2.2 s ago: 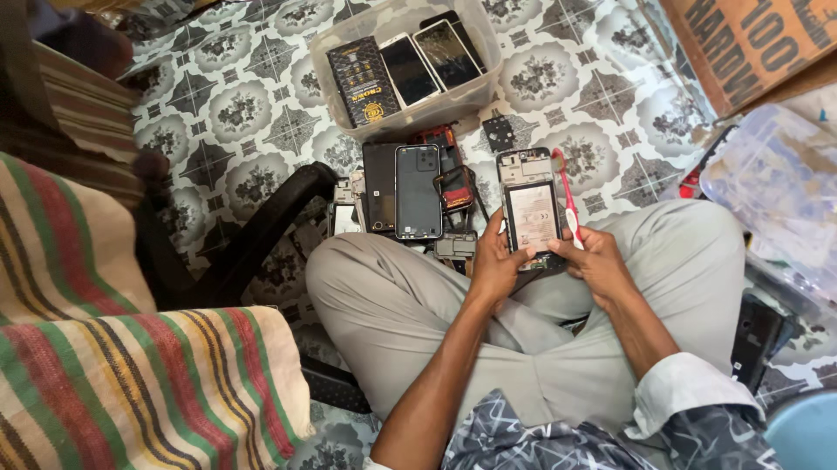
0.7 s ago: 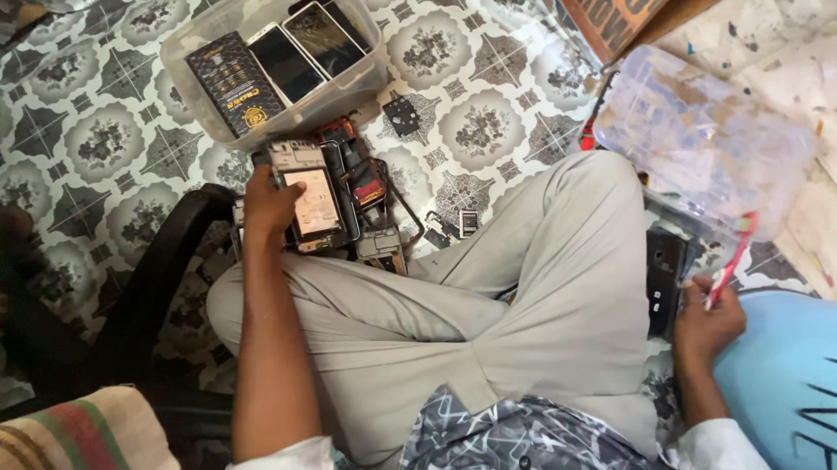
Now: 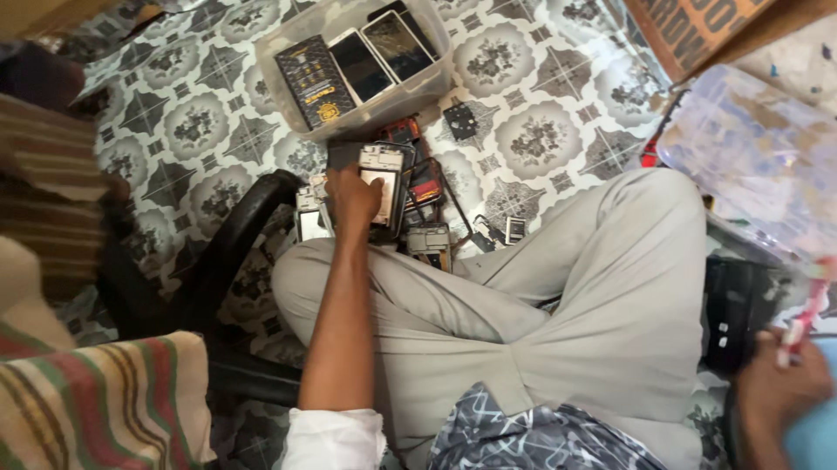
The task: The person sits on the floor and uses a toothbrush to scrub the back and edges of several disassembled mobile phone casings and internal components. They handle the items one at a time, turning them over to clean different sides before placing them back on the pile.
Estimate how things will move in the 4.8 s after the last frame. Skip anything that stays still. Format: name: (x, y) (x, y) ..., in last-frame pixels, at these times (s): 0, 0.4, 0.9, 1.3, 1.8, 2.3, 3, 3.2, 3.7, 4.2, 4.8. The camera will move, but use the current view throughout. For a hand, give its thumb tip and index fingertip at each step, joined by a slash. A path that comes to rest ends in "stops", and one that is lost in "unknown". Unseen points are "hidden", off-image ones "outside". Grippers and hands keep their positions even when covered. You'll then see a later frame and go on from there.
pink and white toothbrush: (803, 317) (705, 272) (557, 203) (544, 260) (533, 262) (528, 260) (499, 278) (491, 280) (488, 276) (488, 269) (495, 253)
opened phone with white battery: (379, 192) (392, 179) (381, 187) stops
black phone back cover: (736, 315) (834, 291) (510, 240) (438, 214) (432, 221) (430, 222) (436, 224) (438, 221) (444, 224) (453, 227) (454, 233)
left hand: (383, 183)/(356, 165) (386, 174)/(364, 166) (488, 219)/(534, 206) (397, 205)/(461, 168) (382, 218)/(437, 172) (381, 219)/(433, 174) (384, 220)/(440, 178) (388, 216)/(443, 177) (396, 212)/(447, 174) (408, 212)/(436, 173) (402, 213)/(469, 185)
right hand: (766, 347)/(772, 346) outside (543, 233)/(544, 223) (562, 293)/(558, 265) (555, 304)/(549, 280) (553, 298)/(542, 271) (541, 300)/(531, 287) (530, 304)/(519, 285) (522, 299)/(515, 280) (518, 299)/(512, 276) (523, 278)/(519, 260)

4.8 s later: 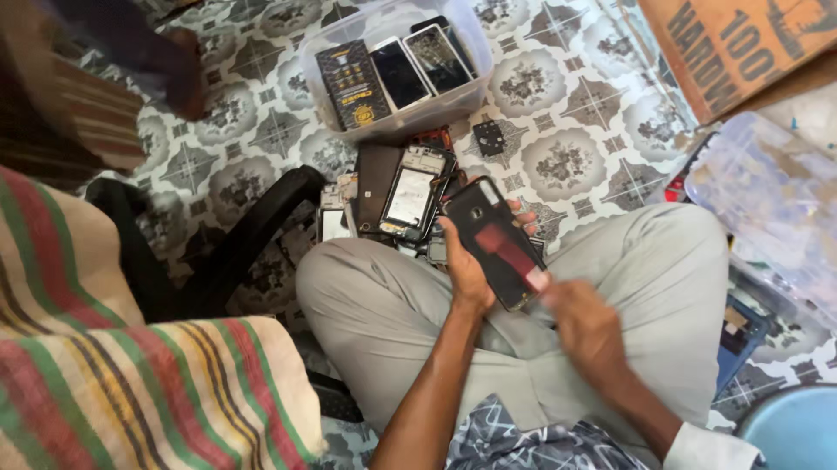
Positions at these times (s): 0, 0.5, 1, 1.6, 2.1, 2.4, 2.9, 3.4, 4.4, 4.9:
pink and white toothbrush: (524, 268) (532, 248) (526, 245) (517, 250) (584, 221) (575, 222) (597, 223) (571, 221) (528, 305) (531, 309)
black phone back cover: (494, 243) (502, 254) (508, 256) (512, 258) (529, 269) (528, 272) (524, 269) (525, 268) (509, 258) (514, 267)
left hand: (436, 219)/(505, 197) (449, 221)/(480, 185) (455, 220)/(496, 183) (459, 217)/(505, 185) (487, 214)/(540, 197) (489, 216)/(544, 203) (488, 214)/(543, 202) (485, 214)/(537, 199) (448, 215)/(504, 181) (439, 219)/(509, 184)
right hand: (551, 295)/(549, 276) (548, 284)/(548, 258) (531, 285)/(536, 260) (540, 279)/(540, 255) (609, 230)/(609, 213) (607, 227)/(607, 212) (622, 227)/(627, 215) (598, 228)/(602, 218) (547, 328)/(544, 306) (556, 340)/(551, 317)

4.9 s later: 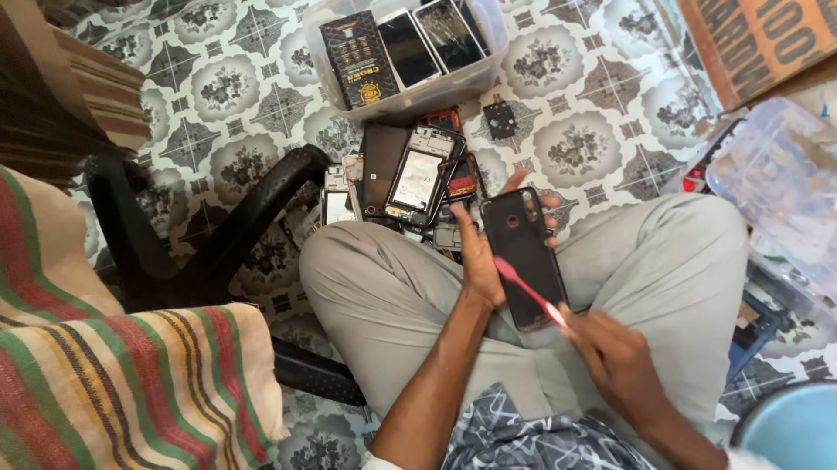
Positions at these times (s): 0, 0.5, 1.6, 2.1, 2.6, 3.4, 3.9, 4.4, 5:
pink and white toothbrush: (540, 302) (530, 296) (566, 329) (584, 313) (562, 266) (553, 234) (558, 237) (552, 236) (572, 224)
black phone back cover: (524, 258) (514, 252) (500, 242) (496, 242) (506, 245) (526, 258) (530, 261) (524, 259) (526, 267)
left hand: (448, 207)/(522, 172) (447, 203)/(503, 170) (429, 206)/(475, 168) (423, 211)/(466, 174) (434, 212)/(477, 177) (461, 213)/(508, 184) (468, 212)/(519, 188) (462, 206)/(514, 183) (470, 206)/(530, 191)
right hand: (565, 333)/(561, 311) (559, 328)/(553, 305) (595, 360)/(598, 353) (611, 345)/(612, 326) (583, 295)/(585, 280) (570, 259)/(572, 244) (579, 261)/(582, 246) (571, 261)/(573, 248) (596, 243)/(603, 229)

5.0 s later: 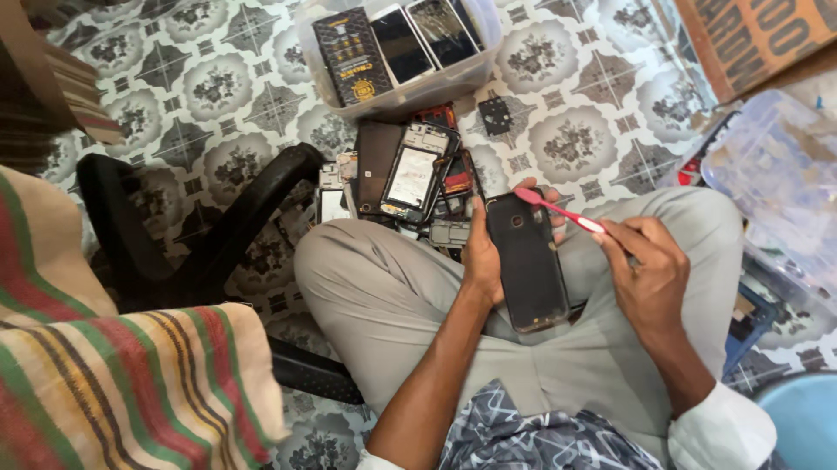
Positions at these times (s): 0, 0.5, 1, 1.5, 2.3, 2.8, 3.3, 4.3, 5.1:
pink and white toothbrush: (574, 217) (585, 221) (603, 220) (577, 223) (569, 233) (569, 246) (563, 286) (566, 315) (570, 275)
black phone back cover: (527, 260) (534, 269) (537, 271) (541, 277) (537, 273) (538, 285) (536, 282) (529, 287) (525, 285)
left hand: (471, 198)/(532, 183) (488, 197)/(552, 192) (496, 197)/(566, 202) (502, 201)/(572, 208) (482, 202)/(564, 206) (480, 202)/(573, 214) (480, 197)/(571, 209) (490, 195)/(570, 223) (499, 195)/(566, 223)
right hand: (598, 236)/(606, 221) (613, 230)/(620, 224) (628, 227)/(639, 223) (606, 231)/(614, 223) (592, 249)/(591, 239) (589, 273)/(593, 253) (591, 311)/(591, 288) (608, 336)/(599, 327) (605, 302)/(602, 285)

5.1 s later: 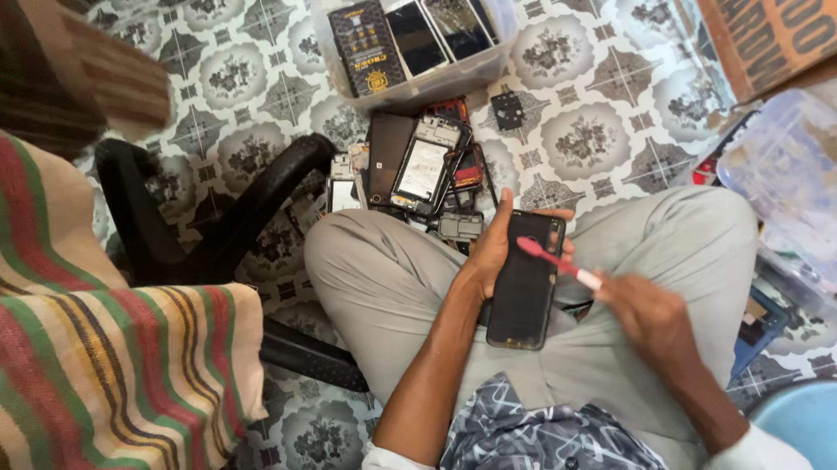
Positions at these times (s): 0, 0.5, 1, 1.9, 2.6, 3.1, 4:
pink and white toothbrush: (572, 270) (568, 276) (567, 278) (598, 231) (582, 272) (577, 278) (578, 283)
black phone back cover: (526, 279) (527, 281) (526, 280) (574, 261) (526, 240) (521, 232) (515, 226)
left hand: (501, 189)/(568, 217) (500, 192)/(570, 220) (496, 191)/(565, 218) (535, 210)/(574, 218) (504, 192)/(555, 195) (494, 186)/(550, 189) (478, 182)/(539, 187)
right hand: (606, 297)/(604, 280) (605, 294)/(605, 284) (608, 295)/(610, 288) (615, 259)/(620, 243) (606, 298)/(608, 277) (605, 298)/(604, 280) (612, 303)/(604, 289)

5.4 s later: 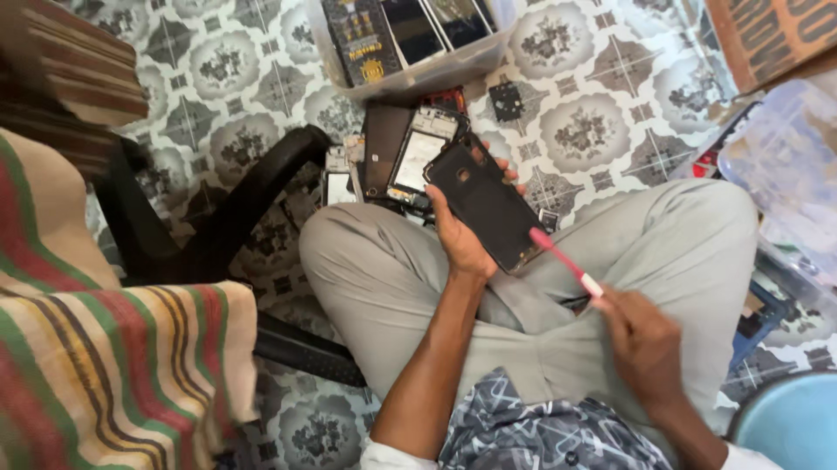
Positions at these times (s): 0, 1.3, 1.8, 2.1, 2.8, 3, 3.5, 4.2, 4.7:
pink and white toothbrush: (577, 273) (554, 294) (549, 304) (551, 302) (534, 269) (514, 230) (530, 235) (549, 204) (557, 206)
black phone back cover: (485, 205) (479, 206) (483, 206) (479, 208) (503, 215) (515, 226) (530, 232) (523, 225) (533, 228)
left hand: (424, 188)/(479, 151) (412, 191)/(469, 151) (419, 190)/(474, 151) (407, 194)/(469, 153) (442, 191)/(502, 158) (456, 201)/(517, 167) (472, 206)/(524, 171) (463, 200)/(525, 168) (475, 197)/(546, 179)
right hand: (601, 304)/(604, 292) (588, 323)/(581, 314) (571, 334)/(571, 311) (578, 329)/(575, 305) (559, 297)/(558, 279) (542, 261)/(540, 242) (556, 262)/(551, 246) (561, 244)/(563, 226) (575, 241)/(577, 224)

